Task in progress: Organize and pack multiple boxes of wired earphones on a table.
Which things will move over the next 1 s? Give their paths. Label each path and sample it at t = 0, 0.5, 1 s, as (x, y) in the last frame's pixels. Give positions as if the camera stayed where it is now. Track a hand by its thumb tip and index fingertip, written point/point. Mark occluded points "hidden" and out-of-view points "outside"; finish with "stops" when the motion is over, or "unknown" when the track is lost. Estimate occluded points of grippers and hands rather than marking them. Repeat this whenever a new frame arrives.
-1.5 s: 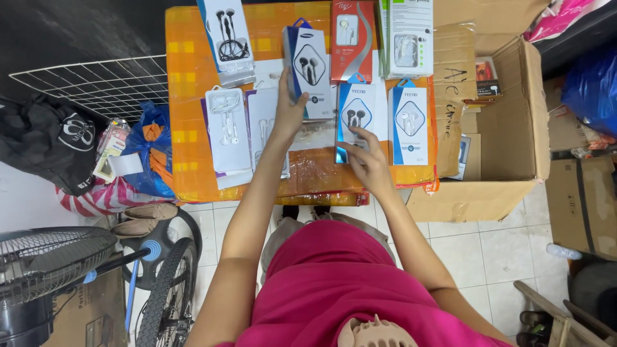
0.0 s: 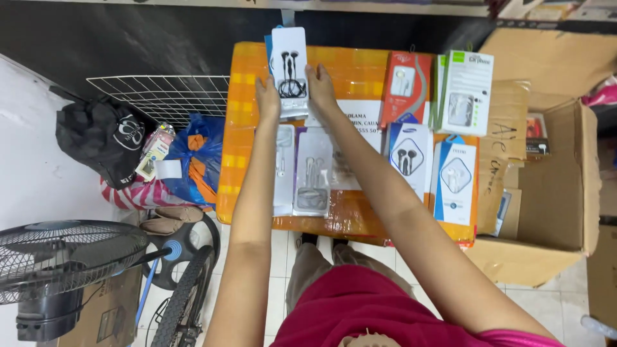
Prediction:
stack of white boxes picturing black wired earphones: (289, 70) (293, 61) (341, 116)
left hand: (267, 74)/(257, 75) (288, 64)/(278, 65) (339, 133)/(355, 126)
right hand: (307, 63)/(319, 63) (310, 66)/(304, 65) (366, 122)/(376, 114)

